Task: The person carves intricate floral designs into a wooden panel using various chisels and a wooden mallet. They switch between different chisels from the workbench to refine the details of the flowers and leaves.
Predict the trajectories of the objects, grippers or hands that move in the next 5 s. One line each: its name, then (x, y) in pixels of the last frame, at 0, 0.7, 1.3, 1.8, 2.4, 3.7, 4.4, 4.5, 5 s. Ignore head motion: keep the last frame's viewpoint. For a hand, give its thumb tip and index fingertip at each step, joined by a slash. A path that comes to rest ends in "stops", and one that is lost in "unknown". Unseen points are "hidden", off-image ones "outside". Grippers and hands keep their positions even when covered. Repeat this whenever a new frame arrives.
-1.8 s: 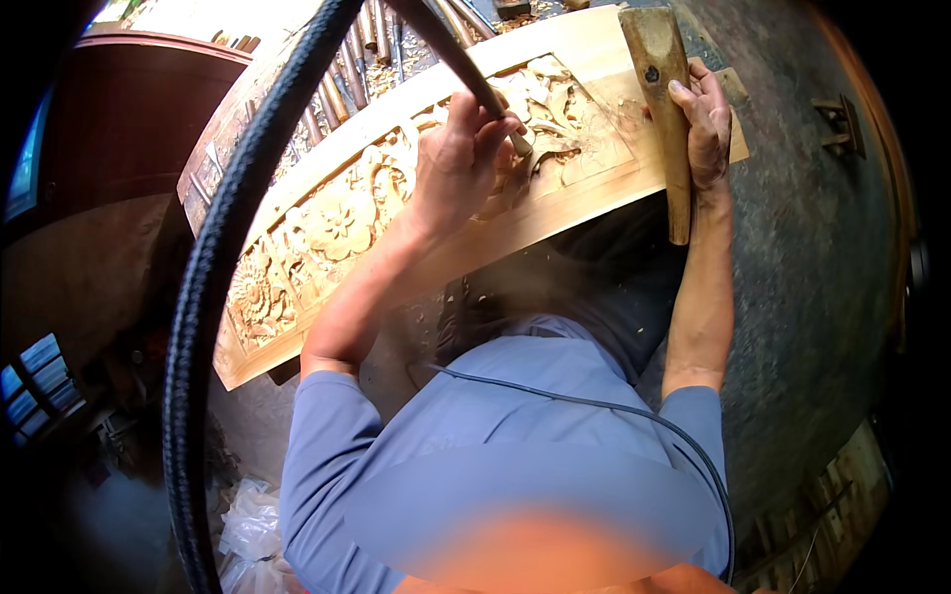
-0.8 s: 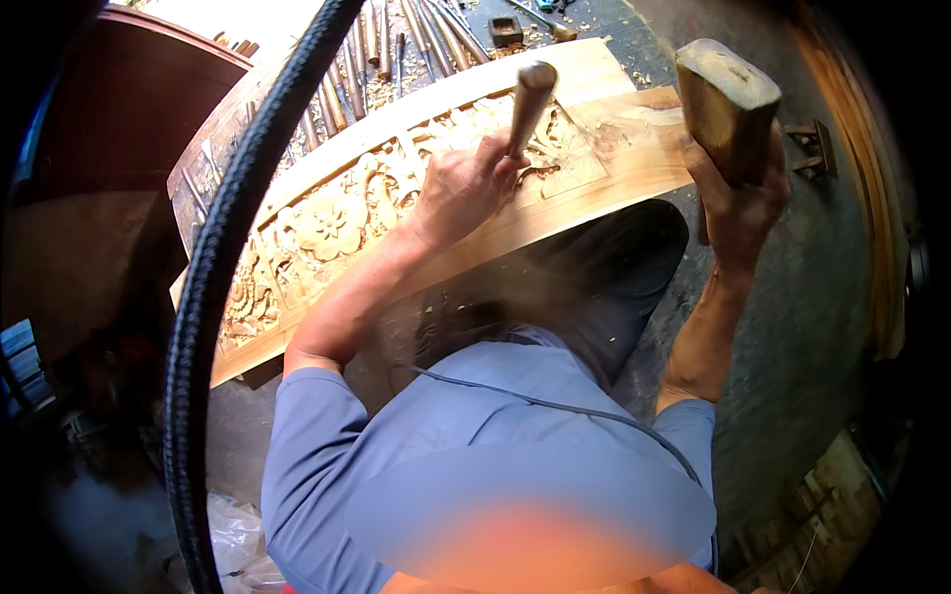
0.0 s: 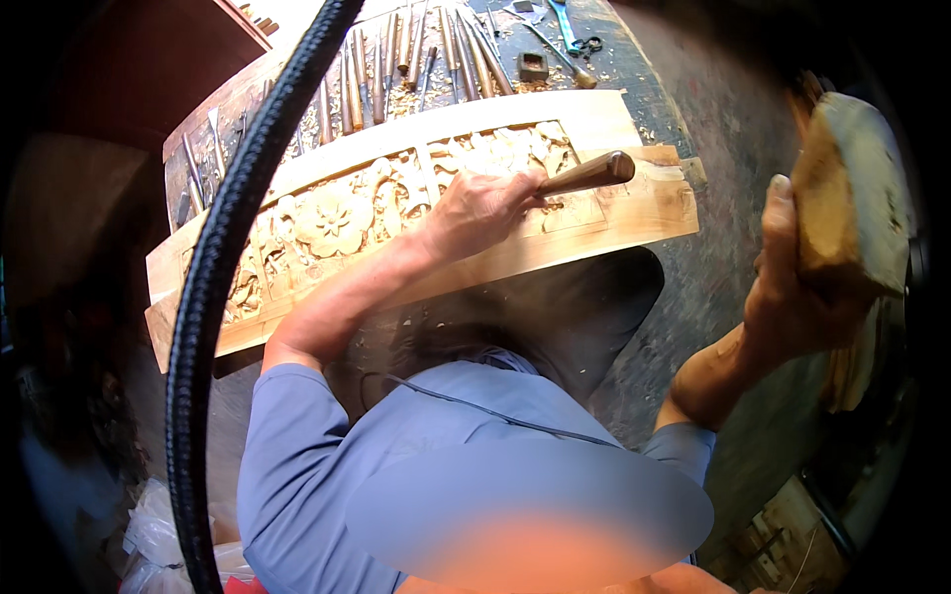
wooden mallet: (847, 205) (696, 174) (650, 185) (640, 191) (640, 192) (637, 194) stops
wide chisel with dark wooden handle: (576, 177) (582, 199) (426, 101) (438, 108) (433, 101) (422, 96) (376, 59) (375, 51) (361, 39)
left hand: (532, 200)/(540, 181) (547, 207)/(547, 190) (478, 137)/(469, 131) (473, 137)/(465, 132) (475, 146)/(468, 135) (466, 148)/(459, 138) (438, 102)/(428, 97) (431, 91)/(421, 88) (413, 50)/(395, 54)
right hand: (778, 185)/(847, 187) (702, 176)/(735, 126) (655, 158)/(643, 151) (645, 164)/(637, 152) (646, 164)/(635, 154) (640, 174)/(630, 158) (632, 173)/(625, 157) (632, 174)/(625, 157) (636, 166)/(627, 153)

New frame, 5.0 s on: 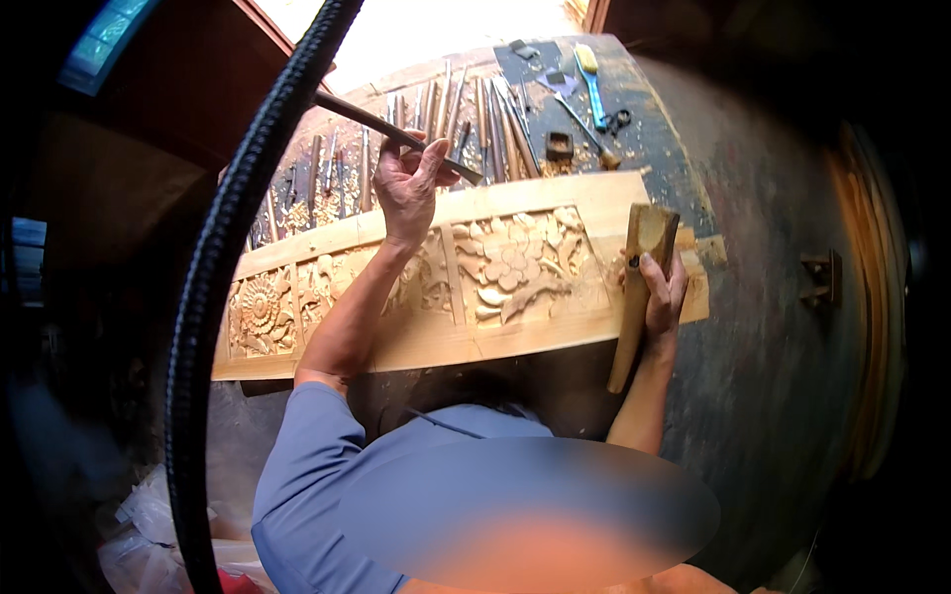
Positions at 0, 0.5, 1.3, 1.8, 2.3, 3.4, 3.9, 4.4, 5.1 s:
wide chisel with dark wooden handle: (394, 134) (458, 225) (463, 217) (446, 224) (383, 202) (486, 144) (467, 145) stops
left hand: (443, 141)/(428, 140) (517, 261)/(501, 242) (517, 268)/(506, 245) (505, 262)/(490, 244) (458, 227)/(446, 203) (464, 111)/(482, 104) (506, 197)/(491, 170) (547, 402)/(552, 383) (521, 419)/(527, 409)

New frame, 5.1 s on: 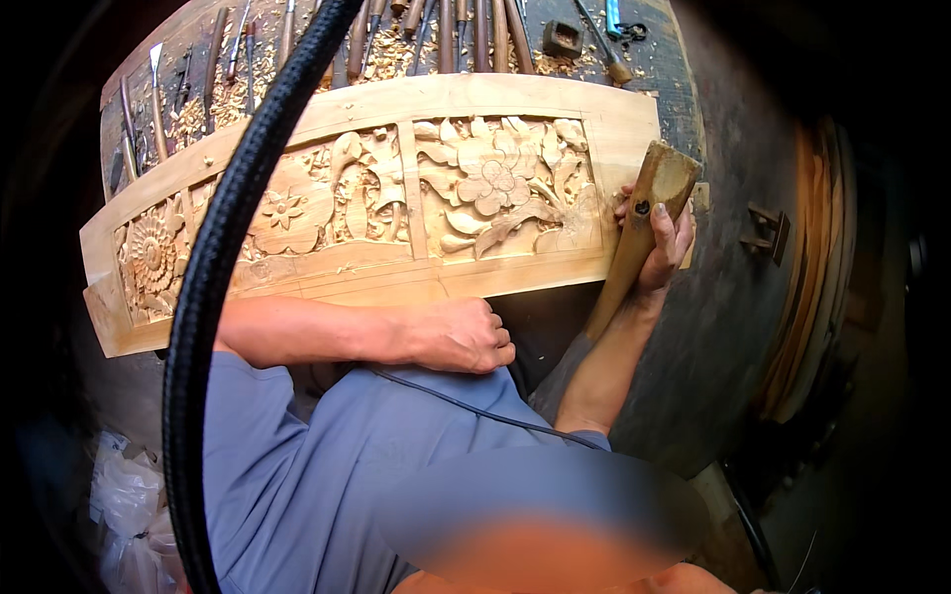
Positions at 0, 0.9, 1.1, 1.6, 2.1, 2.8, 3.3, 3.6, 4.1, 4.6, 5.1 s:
left hand: (486, 357)/(493, 345) (489, 349)/(490, 341) (493, 349)/(496, 340) (479, 209)/(481, 206) (316, 46)/(314, 49) (316, 41)/(307, 48) (403, 60)/(394, 55) (414, 74)/(400, 60) (369, 65)/(362, 66) (478, 26)/(476, 30) (450, 15)/(449, 21)

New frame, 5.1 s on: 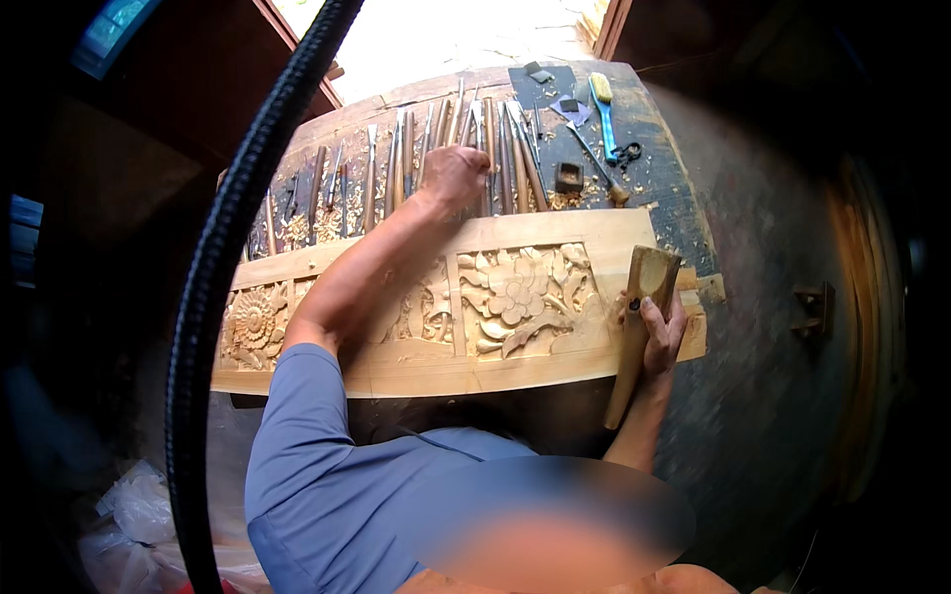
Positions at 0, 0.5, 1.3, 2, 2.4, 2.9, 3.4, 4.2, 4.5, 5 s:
wooden mallet: (642, 318) (643, 318) (641, 318) (651, 299) (652, 295) (651, 291) (649, 292) (743, 345) (768, 297) (763, 258)
narrow chisel with light brown handle: (490, 134) (495, 134) (546, 99) (646, 393) (629, 350) (619, 325) (619, 324) (622, 313) (620, 301) (615, 291)
left hand: (488, 166)/(488, 172) (491, 157)/(477, 169) (569, 143)/(566, 138) (631, 400)/(662, 383) (625, 364)/(636, 348) (624, 339)/(625, 321) (622, 337)/(622, 322) (623, 323)/(622, 310) (617, 311)/(618, 298) (613, 300)/(612, 292)
right hand: (648, 299)/(642, 282) (648, 298)/(645, 278) (647, 299)/(645, 277) (651, 299)/(647, 279) (655, 297)/(650, 279) (653, 295)/(648, 277) (653, 296)/(647, 278) (744, 323)/(768, 294) (736, 289)/(790, 253) (735, 283)/(770, 246)

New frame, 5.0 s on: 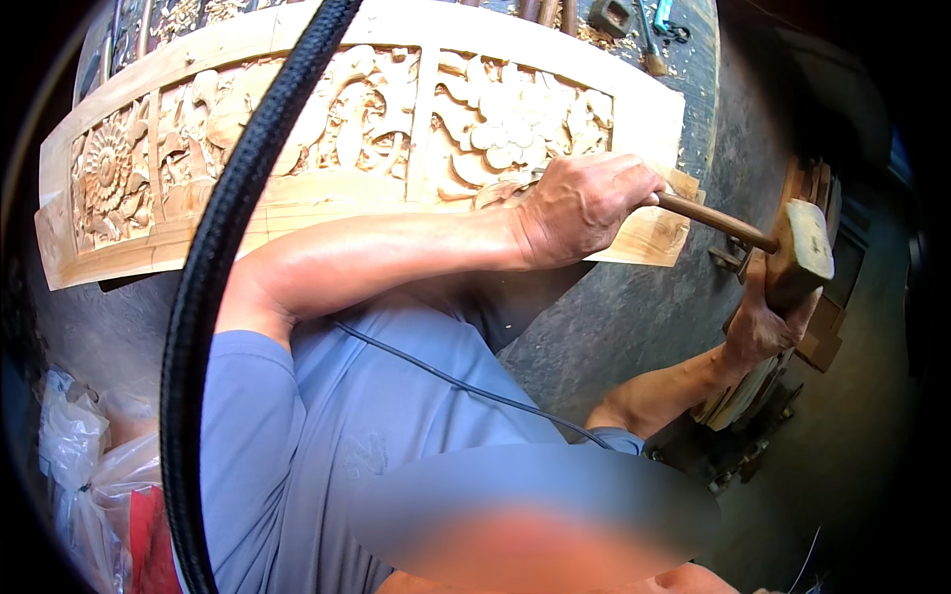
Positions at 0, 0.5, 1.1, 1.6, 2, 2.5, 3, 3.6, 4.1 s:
wooden mallet: (792, 255) (803, 289) (738, 316) (737, 324) (737, 328) (737, 326) (764, 387) (751, 372) (737, 368)
narrow chisel with light brown handle: (676, 205) (678, 207) (643, 283) (645, 272) (642, 275) (642, 274) (658, 263) (677, 194) (646, 280)
left hand: (648, 197)/(652, 189) (655, 202)/(659, 184) (632, 289)/(624, 265) (634, 278)/(620, 255) (635, 278)/(620, 256) (636, 279)/(619, 255) (640, 258)/(627, 232) (650, 228)/(640, 208) (633, 294)/(636, 262)
right hand: (759, 252)/(802, 251) (779, 265)/(813, 267) (730, 300)/(759, 290) (725, 307)/(759, 298) (723, 310)/(760, 301) (723, 310)/(758, 300) (744, 340)/(786, 347) (734, 338)/(775, 337) (718, 339)/(760, 338)

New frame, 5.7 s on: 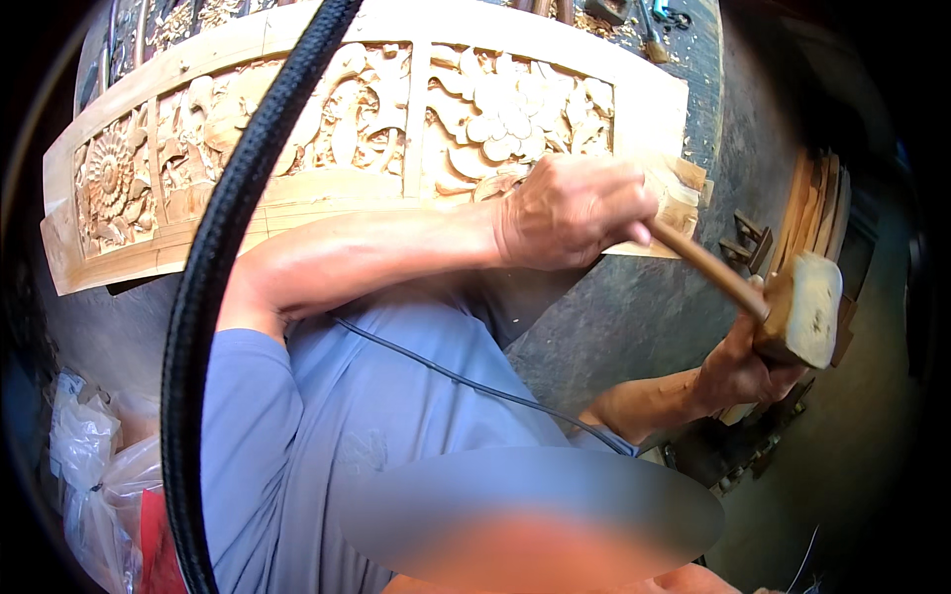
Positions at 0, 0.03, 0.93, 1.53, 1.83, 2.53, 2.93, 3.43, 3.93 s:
wooden mallet: (795, 312) (798, 323) (649, 188) stops
narrow chisel with light brown handle: (672, 239) (669, 269) (541, 157) (508, 188) (501, 236) (470, 184) outside outside outside
left hand: (650, 263)/(645, 226) (646, 273)/(645, 236) (524, 169)/(518, 146) (494, 154)/(493, 146) (521, 230)/(525, 182) (449, 172)/(469, 130) outside outside outside
right hand: (762, 287)/(813, 308) (764, 286)/(813, 309) (637, 184)/(681, 165) (640, 186)/(681, 169) stops

